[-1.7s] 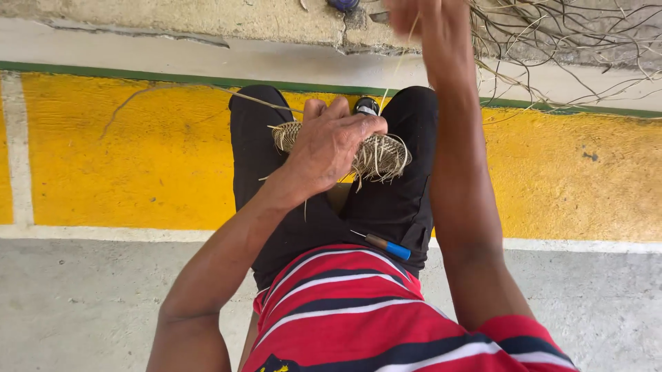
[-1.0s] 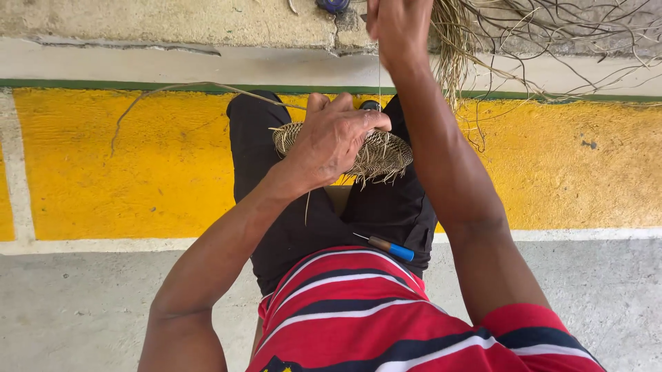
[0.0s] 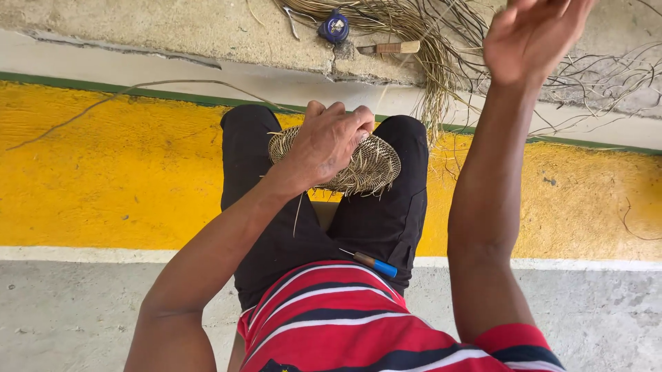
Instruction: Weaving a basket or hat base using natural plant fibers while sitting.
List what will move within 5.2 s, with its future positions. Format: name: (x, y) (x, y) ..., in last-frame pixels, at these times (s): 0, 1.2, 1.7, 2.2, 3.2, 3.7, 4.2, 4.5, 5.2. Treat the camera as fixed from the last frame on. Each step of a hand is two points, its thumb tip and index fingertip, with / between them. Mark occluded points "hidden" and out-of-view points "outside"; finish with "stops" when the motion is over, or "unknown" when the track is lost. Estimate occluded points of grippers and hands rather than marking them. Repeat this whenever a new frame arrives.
woven fiber basket base: (341, 160) (344, 161) (345, 159) (342, 162) (343, 166) (353, 168) (360, 169) (353, 171) (348, 172)
long pale weaving fiber strand: hidden (367, 99) (471, 137) (355, 102) (428, 235) (401, 243) (366, 127) (371, 207) (378, 114)
left hand: (363, 136)/(368, 133) (371, 131)/(366, 128) (360, 134)/(360, 128) (360, 145)/(365, 136) (358, 156)/(368, 147) (358, 164)/(377, 152) (359, 161)/(382, 150) stops

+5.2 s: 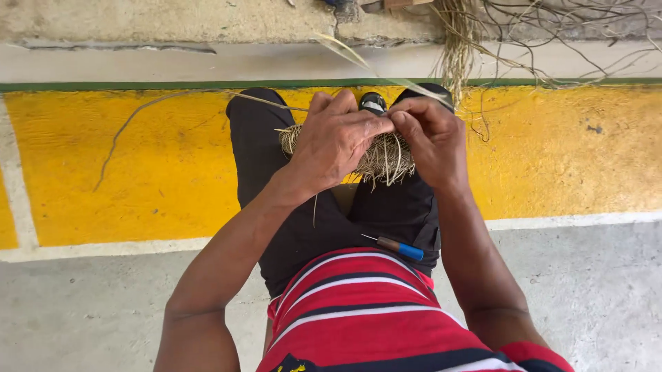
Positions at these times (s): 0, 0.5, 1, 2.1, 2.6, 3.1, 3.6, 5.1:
woven fiber basket base: (357, 152) (358, 143) (357, 141) (351, 141) (349, 141) (347, 142) (352, 144) (364, 148)
long pale weaving fiber strand: (388, 81) (380, 66) hidden (416, 99) (483, 128) (507, 124) (469, 122) (389, 67)
left hand: (374, 137)/(392, 121) (377, 129)/(392, 119) (371, 108)/(378, 103) (372, 93)/(360, 108) (358, 109)/(370, 99) (358, 114)/(373, 95) (362, 121)/(380, 95) (364, 141)/(388, 129)
right hand: (395, 115)/(389, 111) outside unknown

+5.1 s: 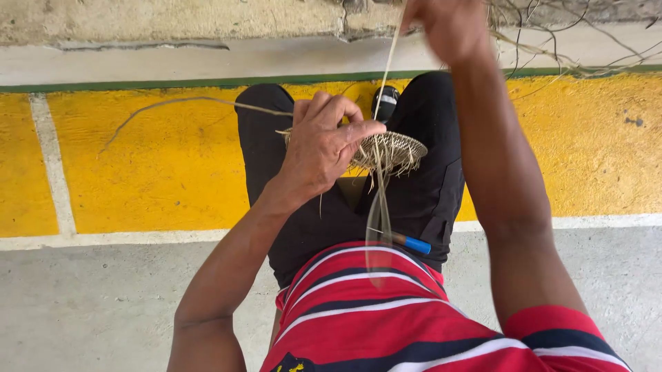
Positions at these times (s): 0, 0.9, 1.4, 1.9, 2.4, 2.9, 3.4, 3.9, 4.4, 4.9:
woven fiber basket base: (360, 151) (361, 155) (367, 157) (357, 146) (357, 153) (352, 158) (350, 153) (348, 153) (346, 156) (352, 178)
long pale weaving fiber strand: (388, 67) (375, 66) (379, 72) (381, 76) (464, 230) (453, 259) (323, 61) (488, 129) (466, 177) (424, 235)
left hand: (361, 143)/(383, 131) (367, 139)/(385, 127) (374, 147)/(392, 135) (366, 114)/(366, 104) (372, 126)/(370, 111) (368, 114)/(367, 114) (358, 107)/(359, 109) (345, 126)/(362, 113) (354, 129)/(369, 105) (345, 171)/(372, 151)
right hand: (417, 15)/(408, 29) (385, 63)/(375, 68) unknown

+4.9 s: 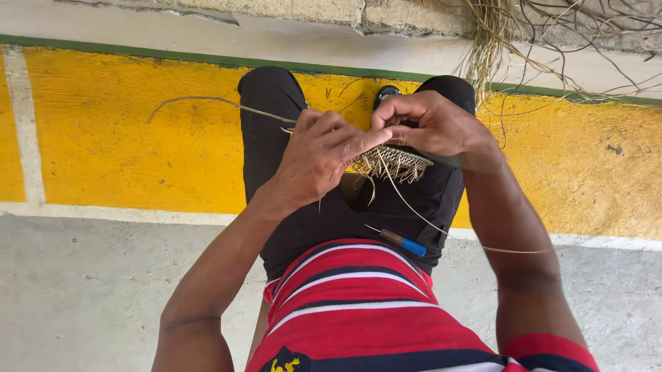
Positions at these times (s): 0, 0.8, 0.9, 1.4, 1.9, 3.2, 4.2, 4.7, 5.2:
woven fiber basket base: (364, 158) (359, 159) (360, 165) (364, 174) (372, 140) (376, 141) (370, 141) (366, 142) (366, 147)
long pale weaving fiber strand: (429, 222) (439, 121) (458, 146) (395, 206) (372, 75) (397, 76) (395, 72) (400, 98) (383, 61)
left hand: (357, 151)/(388, 131) (381, 163)/(406, 129) (376, 182)/(384, 154) (371, 212)/(366, 199) (384, 125)/(394, 111) (385, 133)/(408, 116) (384, 119)/(391, 105) (393, 115)/(392, 100) (394, 109)/(385, 104)
right hand: (386, 134)/(379, 128) (407, 169)/(405, 160) (404, 183)/(405, 171) (411, 207)/(409, 196) (414, 119)/(409, 106) (421, 13)/(408, 20) outside (401, 124)/(400, 112) (383, 126)/(382, 128)

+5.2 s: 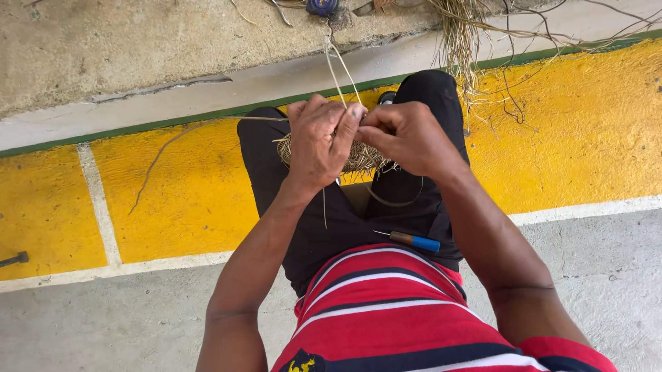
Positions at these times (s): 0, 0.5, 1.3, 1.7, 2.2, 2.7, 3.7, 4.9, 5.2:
woven fiber basket base: (350, 153) (343, 138) (343, 140) (343, 141) (340, 145) (344, 175) (359, 152) (357, 153) (353, 155)
long pale weaving fiber strand: (350, 77) (322, 60) (478, 90) (438, 120) (363, 90) (441, 211) (372, 81) (378, 136) (380, 156)
left hand: (361, 115)/(359, 113) (338, 89)/(350, 94) (342, 113)/(354, 95) (341, 120)/(357, 96) (347, 121)/(358, 99) (351, 185)/(366, 163) (359, 150)/(373, 133) (355, 129)/(357, 118) (363, 133)/(360, 118)
right hand: (364, 131)/(367, 134) (474, 113)/(475, 114) (376, 108)/(379, 107) (366, 120)/(369, 115) (368, 125)/(368, 119) (370, 165)/(359, 160) (383, 19)/(374, 32) unknown

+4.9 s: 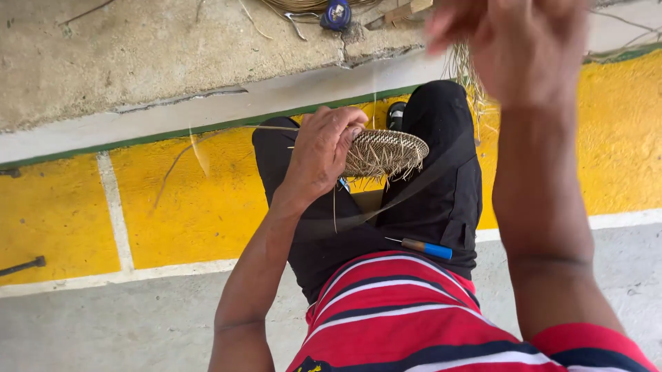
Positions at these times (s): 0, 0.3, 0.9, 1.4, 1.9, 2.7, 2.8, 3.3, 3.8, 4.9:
woven fiber basket base: (362, 152) (359, 153) (354, 148) (353, 131) (352, 134) (352, 172) (351, 172) (357, 171) (356, 151) (358, 151)
long pale weaving fiber strand: (382, 136) (385, 154) (337, 83) (445, 63) (451, 57) (372, 173) (413, 182) (386, 114) (435, 123) (378, 80)
left hand: (360, 129)/(362, 118) (368, 132)/(365, 118) (348, 107)/(355, 111) (350, 89)/(355, 89) (351, 93)/(353, 94) (356, 185)/(348, 174) (357, 188)/(348, 181) (365, 188)/(359, 181) (364, 133)/(369, 122) (362, 140)/(373, 127)

